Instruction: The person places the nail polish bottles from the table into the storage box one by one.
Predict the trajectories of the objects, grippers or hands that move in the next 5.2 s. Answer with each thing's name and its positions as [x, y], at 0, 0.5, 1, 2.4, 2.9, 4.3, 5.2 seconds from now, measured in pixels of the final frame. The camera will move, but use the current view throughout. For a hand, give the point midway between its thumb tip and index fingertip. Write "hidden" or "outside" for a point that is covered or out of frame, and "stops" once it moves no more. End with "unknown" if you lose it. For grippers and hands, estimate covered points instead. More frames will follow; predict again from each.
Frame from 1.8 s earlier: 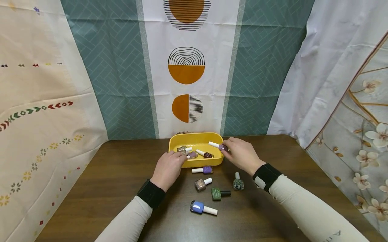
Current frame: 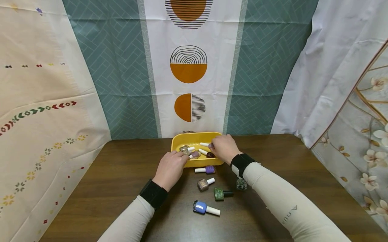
right hand: [211, 149] [210, 149] [209, 150] [209, 145] [217, 150] [234, 177] [234, 180]

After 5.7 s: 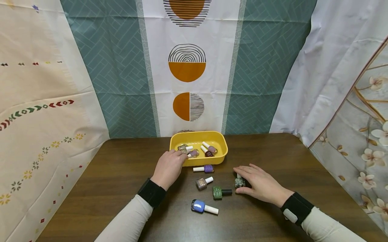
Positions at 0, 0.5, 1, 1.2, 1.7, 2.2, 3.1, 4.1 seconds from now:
silver-green glitter nail polish bottle: [240, 181] [240, 181] [241, 180] [241, 180] [240, 174] [234, 162] [217, 145] [215, 146]
right hand: [233, 180] [233, 180] [234, 179] [235, 178] [234, 173] [229, 161] [212, 145] [210, 145]

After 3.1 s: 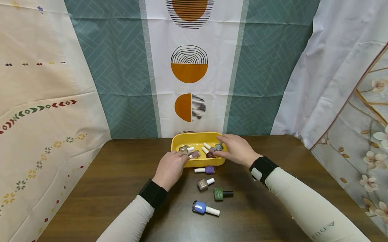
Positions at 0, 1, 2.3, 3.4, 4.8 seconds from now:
right hand: [214, 146] [211, 146] [212, 151] [210, 146] [216, 178]

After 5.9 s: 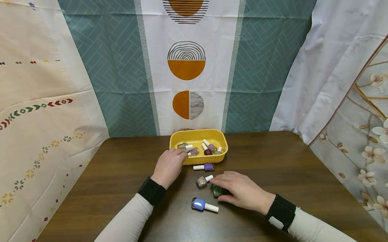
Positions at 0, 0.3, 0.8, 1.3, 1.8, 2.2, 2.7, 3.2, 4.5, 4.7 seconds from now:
green nail polish bottle with black cap: [218, 191] [218, 191] [218, 191] [218, 191] [218, 191] [218, 191] [218, 191] [218, 190] [218, 163] [216, 157]
right hand: [212, 192] [212, 192] [212, 192] [212, 192] [212, 192] [212, 192] [212, 192] [212, 191] [211, 165] [209, 159]

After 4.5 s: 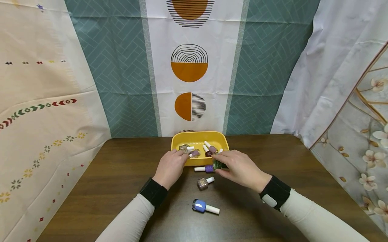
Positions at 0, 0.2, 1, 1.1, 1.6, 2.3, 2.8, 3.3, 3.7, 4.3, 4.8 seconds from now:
green nail polish bottle with black cap: [219, 165] [218, 159] [215, 147] [215, 146] [213, 143] [212, 144] [210, 145] [211, 145] [211, 145] [211, 146] [217, 146]
right hand: [212, 166] [210, 161] [209, 146] [209, 145] [207, 143] [207, 144] [208, 147] [209, 148] [209, 149] [209, 148] [206, 143]

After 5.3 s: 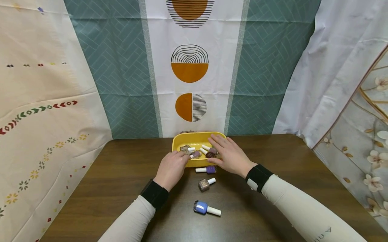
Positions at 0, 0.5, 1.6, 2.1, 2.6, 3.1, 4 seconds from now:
right hand: [207, 150] [204, 167] [199, 192] [196, 204] [195, 209] stops

